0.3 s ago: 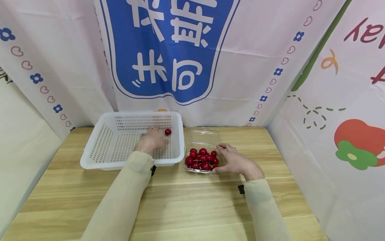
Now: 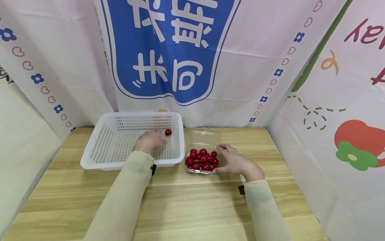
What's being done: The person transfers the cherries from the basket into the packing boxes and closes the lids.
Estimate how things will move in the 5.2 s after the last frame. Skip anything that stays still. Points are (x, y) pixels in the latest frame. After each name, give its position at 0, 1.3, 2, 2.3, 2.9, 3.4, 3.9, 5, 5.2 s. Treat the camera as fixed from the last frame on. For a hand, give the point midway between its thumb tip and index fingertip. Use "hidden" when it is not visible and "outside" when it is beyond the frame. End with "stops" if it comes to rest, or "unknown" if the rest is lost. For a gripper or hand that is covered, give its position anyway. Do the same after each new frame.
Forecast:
left hand: (157, 142) (161, 141) (169, 138) (176, 139) (197, 149) (207, 158) (206, 154) (172, 134) (169, 138)

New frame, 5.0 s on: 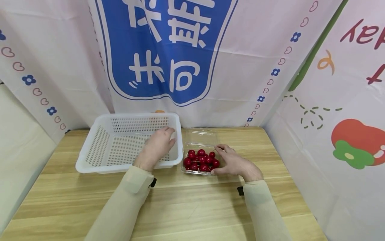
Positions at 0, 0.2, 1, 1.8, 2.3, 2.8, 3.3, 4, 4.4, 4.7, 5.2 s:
clear plastic clamshell box: hidden (200, 156) hidden (201, 155) (200, 155) (200, 156) hidden hidden (203, 156) (204, 156) (209, 155)
red cherry: hidden hidden (167, 133) hidden hidden (164, 149) (171, 139) (192, 144) (196, 147) (197, 147) (199, 147)
left hand: (170, 135) (167, 140) (164, 148) (163, 151) (162, 150) (160, 151) (169, 140) (189, 145) (191, 147) (192, 148) (198, 168)

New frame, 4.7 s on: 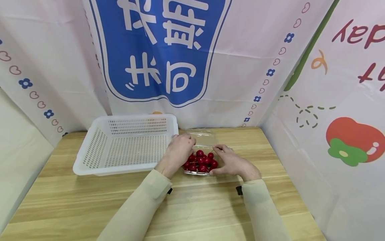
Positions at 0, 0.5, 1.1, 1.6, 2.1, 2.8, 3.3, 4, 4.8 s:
clear plastic clamshell box: (202, 157) (207, 156) (208, 155) (209, 156) (209, 153) stops
left hand: (189, 149) (195, 168) (193, 172) (194, 172) (193, 172) (198, 165) (199, 167) (205, 161) (203, 164)
right hand: (206, 159) (213, 158) (219, 142) (220, 140) (220, 135) (226, 125) (225, 135) (223, 145) (224, 154)

